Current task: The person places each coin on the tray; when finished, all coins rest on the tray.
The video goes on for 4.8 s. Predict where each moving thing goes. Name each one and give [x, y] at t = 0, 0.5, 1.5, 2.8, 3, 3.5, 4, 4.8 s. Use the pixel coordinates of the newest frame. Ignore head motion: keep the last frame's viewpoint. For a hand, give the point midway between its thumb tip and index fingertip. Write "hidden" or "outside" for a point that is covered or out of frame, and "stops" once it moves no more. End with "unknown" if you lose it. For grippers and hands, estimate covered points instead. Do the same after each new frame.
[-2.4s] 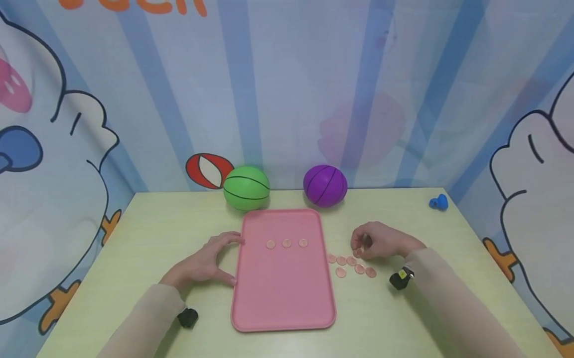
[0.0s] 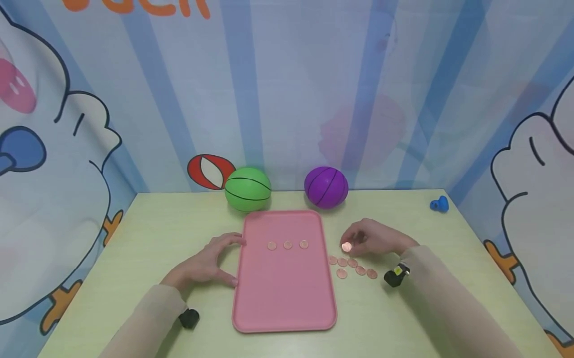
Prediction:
small copper coin: [346, 247] [329, 243] [289, 250] [278, 259] [275, 258] stops
right hand: [341, 244] [324, 238] [288, 246] [277, 251] [275, 252] [273, 252] [273, 252] [312, 237]

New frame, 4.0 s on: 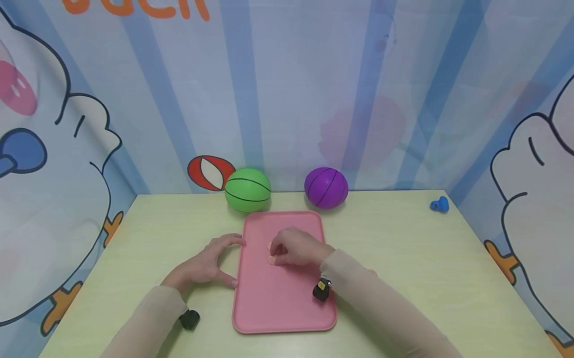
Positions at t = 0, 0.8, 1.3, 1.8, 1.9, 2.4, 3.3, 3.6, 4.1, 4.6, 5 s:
right hand: [272, 253] [312, 238] [341, 247] [346, 254] [345, 254] [346, 253] [346, 254] [346, 254] [346, 253] [346, 252] [347, 249]

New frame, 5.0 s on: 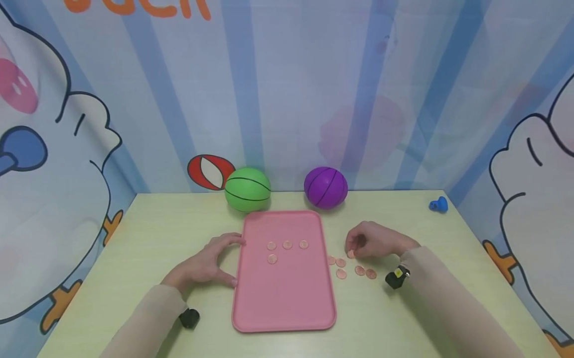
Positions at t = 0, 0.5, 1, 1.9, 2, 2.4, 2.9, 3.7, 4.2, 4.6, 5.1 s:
small copper coin: [351, 255] [350, 253] [352, 253] [350, 252] [349, 252] [346, 251] [334, 244] [306, 248] [298, 253] [294, 258] [292, 258]
right hand: [347, 248] [344, 247] [345, 248] [344, 248] [343, 248] [340, 246] [328, 240] [303, 243] [296, 247] [292, 252] [291, 251]

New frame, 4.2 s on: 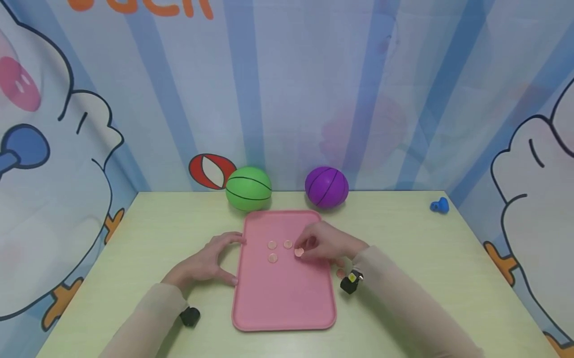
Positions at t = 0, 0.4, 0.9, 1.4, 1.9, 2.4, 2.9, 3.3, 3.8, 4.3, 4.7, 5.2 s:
right hand: [296, 247] [293, 252] [291, 251] [288, 251] [289, 248] [314, 238] [336, 250] [337, 256] stops

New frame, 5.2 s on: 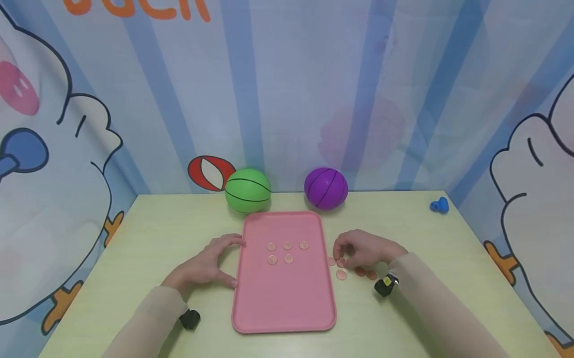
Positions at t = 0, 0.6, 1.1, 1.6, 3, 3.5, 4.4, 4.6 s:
small copper coin: [341, 263] [342, 262] [342, 258] [341, 257] [341, 257] [332, 251] [310, 255] [309, 256]
right hand: [336, 258] [337, 257] [338, 255] [336, 255] [336, 255] [327, 248] [307, 250] [306, 251]

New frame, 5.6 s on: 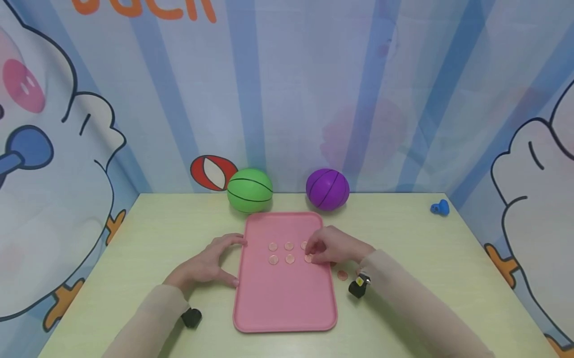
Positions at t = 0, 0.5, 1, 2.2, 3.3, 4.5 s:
right hand: [306, 251] [305, 251] [305, 248] [328, 255] stops

